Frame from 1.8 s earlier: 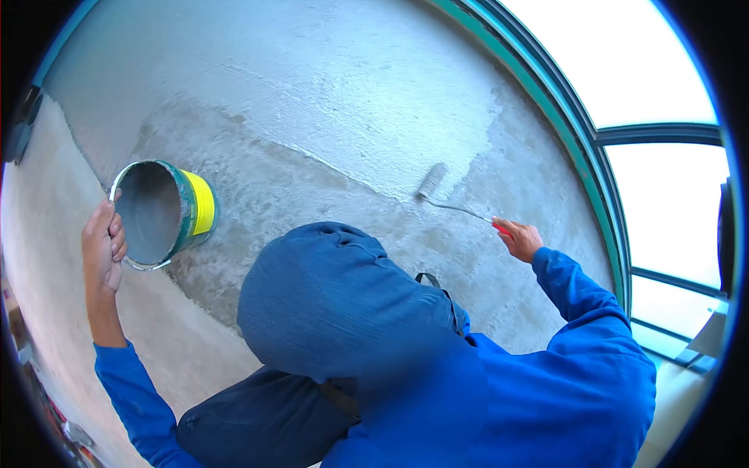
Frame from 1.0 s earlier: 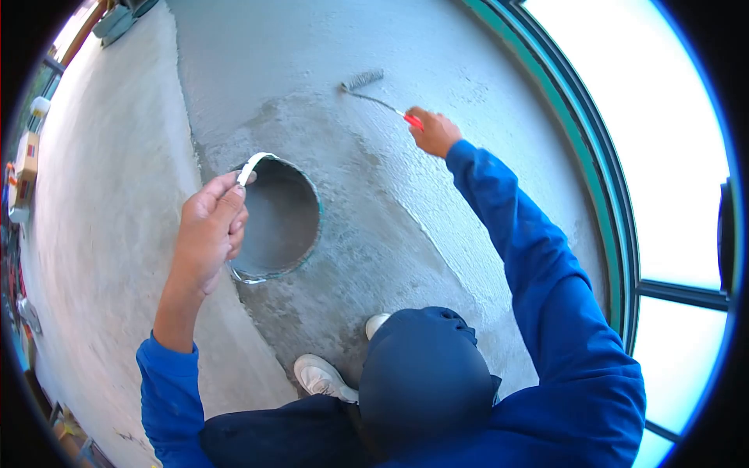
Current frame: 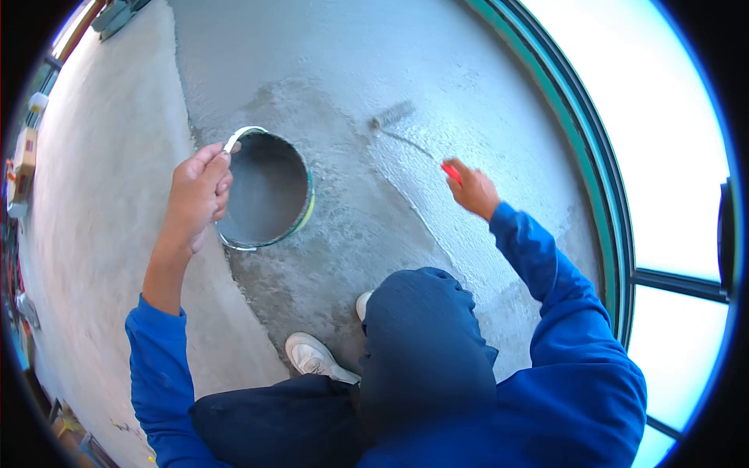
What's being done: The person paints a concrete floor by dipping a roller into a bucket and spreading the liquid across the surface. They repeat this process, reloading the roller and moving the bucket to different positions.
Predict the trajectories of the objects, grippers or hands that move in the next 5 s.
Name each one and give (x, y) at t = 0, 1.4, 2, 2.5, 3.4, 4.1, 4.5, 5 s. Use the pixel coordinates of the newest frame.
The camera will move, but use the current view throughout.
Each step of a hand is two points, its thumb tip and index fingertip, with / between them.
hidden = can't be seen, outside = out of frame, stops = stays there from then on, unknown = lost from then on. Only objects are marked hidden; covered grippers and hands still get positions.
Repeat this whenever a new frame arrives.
green paint bucket with yellow label: (264, 190) (283, 204) (264, 193) (242, 177) (266, 194) (283, 202) (282, 198) (263, 175)
paint roller with red handle: (412, 143) (512, 286) (394, 129) (310, 35) (450, 191) (533, 300) (491, 200) (378, 59)
right hand: (450, 179)/(448, 165) (536, 321)/(534, 323) (426, 160)/(429, 162) (333, 49)/(339, 60) (484, 235)/(484, 223) (547, 341)/(548, 334) (520, 244)/(520, 236) (411, 87)/(411, 81)

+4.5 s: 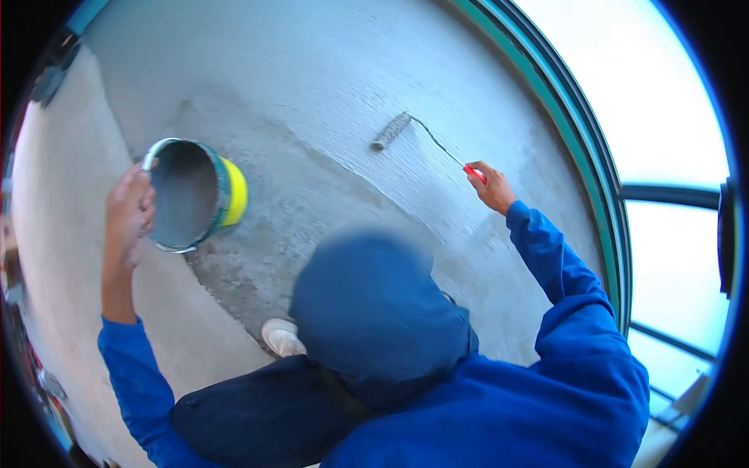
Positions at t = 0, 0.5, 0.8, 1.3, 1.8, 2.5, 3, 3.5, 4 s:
green paint bucket with yellow label: (194, 194) (169, 179) (157, 172) (163, 179) (196, 192) (194, 196) (164, 190) (153, 185) (174, 191)
paint roller with red handle: (427, 138) (278, 36) (222, 16) (286, 32) (448, 166) (440, 185) (276, 77) (205, 36) (322, 97)
right hand: (471, 177)/(470, 168) (315, 51)/(315, 46) (249, 18)/(253, 16) (327, 47)/(329, 41) (485, 207)/(485, 199) (479, 227)/(480, 217) (320, 99)/(321, 93) (233, 38)/(237, 34) (372, 131)/(374, 124)

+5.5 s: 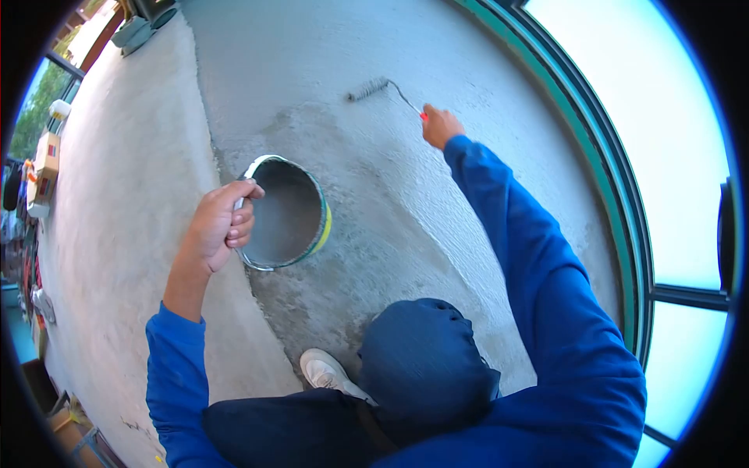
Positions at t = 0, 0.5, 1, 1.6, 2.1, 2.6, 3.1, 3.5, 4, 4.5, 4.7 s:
green paint bucket with yellow label: (283, 214) (284, 213) (306, 227) (257, 265) (177, 332) (178, 329) (175, 324) stops
paint roller with red handle: (394, 92) (406, 102) (536, 258) (545, 237) (474, 188) (319, 161) (166, 264) (130, 353) (139, 364) (138, 341) (146, 332)
left hand: (248, 181)/(256, 196) (240, 178)/(248, 192) (259, 176)/(257, 195) (172, 215)/(170, 237) (125, 299)/(124, 317) (129, 325)/(135, 336) (136, 347)/(139, 353) (108, 328)/(103, 313) (112, 304)/(115, 298) (131, 323)/(137, 327) (133, 321)/(136, 322)
right hand: (427, 121)/(428, 117) (443, 135)/(444, 129) (555, 301)/(557, 295) (559, 288)/(558, 283) (510, 238)/(506, 232) (392, 200)/(385, 186) (261, 253)/(233, 239) (153, 334)/(139, 336) (132, 348)/(132, 353) (154, 361)/(146, 347) (176, 367)/(174, 347)

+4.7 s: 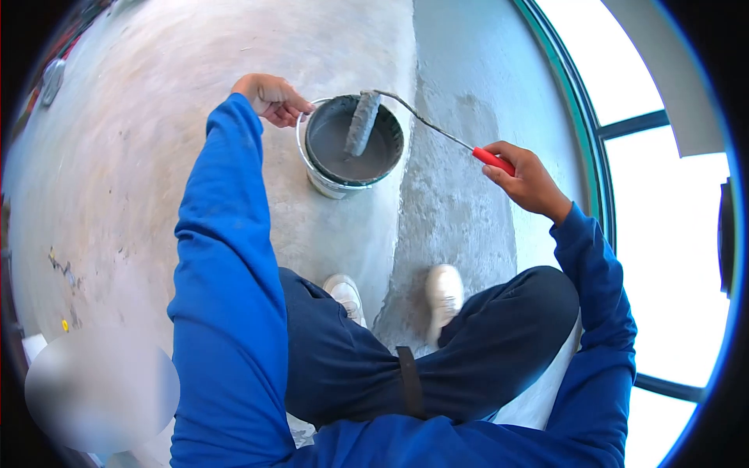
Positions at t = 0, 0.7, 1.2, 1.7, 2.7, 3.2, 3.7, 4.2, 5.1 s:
paint roller with red handle: (424, 124) (415, 158) (421, 148) (430, 156) (502, 209) (520, 312) (520, 210) (503, 111) (521, 235)
right hand: (487, 169)/(486, 155) (474, 195)/(455, 207) (470, 201)/(467, 187) (480, 195)/(483, 177) (520, 256)/(504, 259) (526, 348)/(519, 349) (528, 245)/(524, 244) (510, 134)/(508, 143) (527, 272)/(526, 268)

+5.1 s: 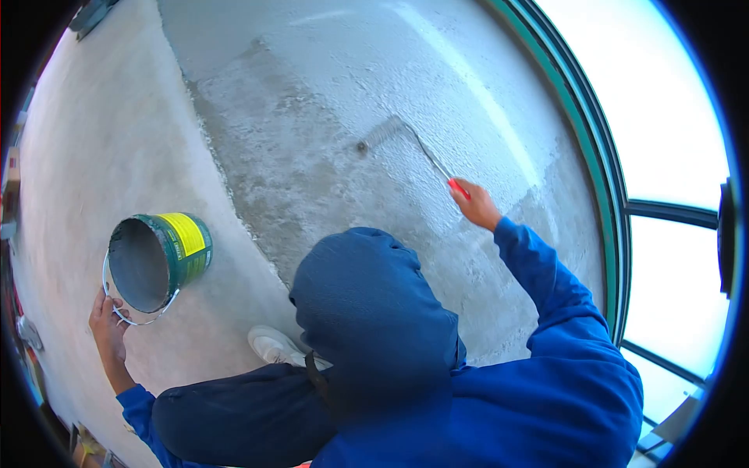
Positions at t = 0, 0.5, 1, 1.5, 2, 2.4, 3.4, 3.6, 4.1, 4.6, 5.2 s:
paint roller with red handle: (417, 146) (500, 254) (473, 181) (436, 136) (514, 249) (495, 199) (502, 261) (472, 233) (364, 93) (273, 14) (340, 45)
right hand: (453, 190)/(453, 180) (525, 296)/(526, 288) (502, 223)/(502, 215) (470, 175)/(471, 168) (535, 287)/(536, 279) (521, 240)/(522, 233) (523, 300)/(525, 292) (498, 277)/(500, 267) (397, 136)/(402, 131) (298, 25)/(305, 24) (380, 73)/(378, 68)

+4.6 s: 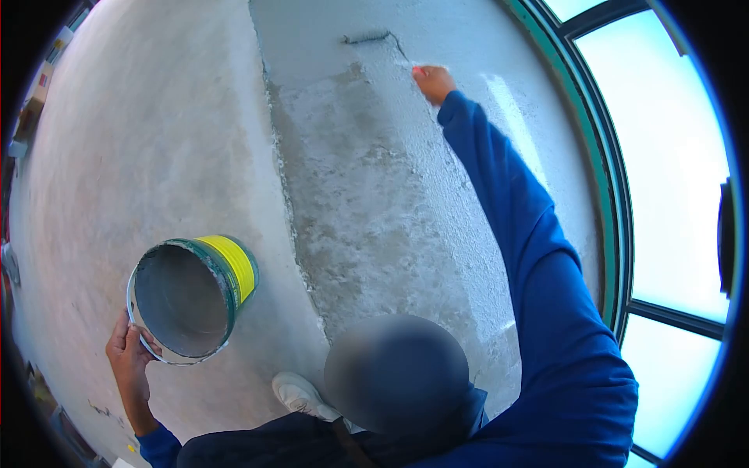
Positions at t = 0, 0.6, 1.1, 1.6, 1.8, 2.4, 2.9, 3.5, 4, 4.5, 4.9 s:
paint roller with red handle: (390, 47) (455, 116) (518, 260) (533, 340) (536, 335) (497, 171) (416, 45) (470, 130) (522, 293) (525, 339) (492, 230)
right hand: (413, 72)/(417, 72) (484, 162)/(481, 153) (531, 306)/(531, 293) (543, 378)/(541, 374) (545, 368)/(544, 365) (520, 212)/(520, 208) (448, 68)/(451, 76) (502, 171)/(500, 167) (536, 335)/(533, 332) (536, 376)/(532, 374) (511, 283)/(507, 280)

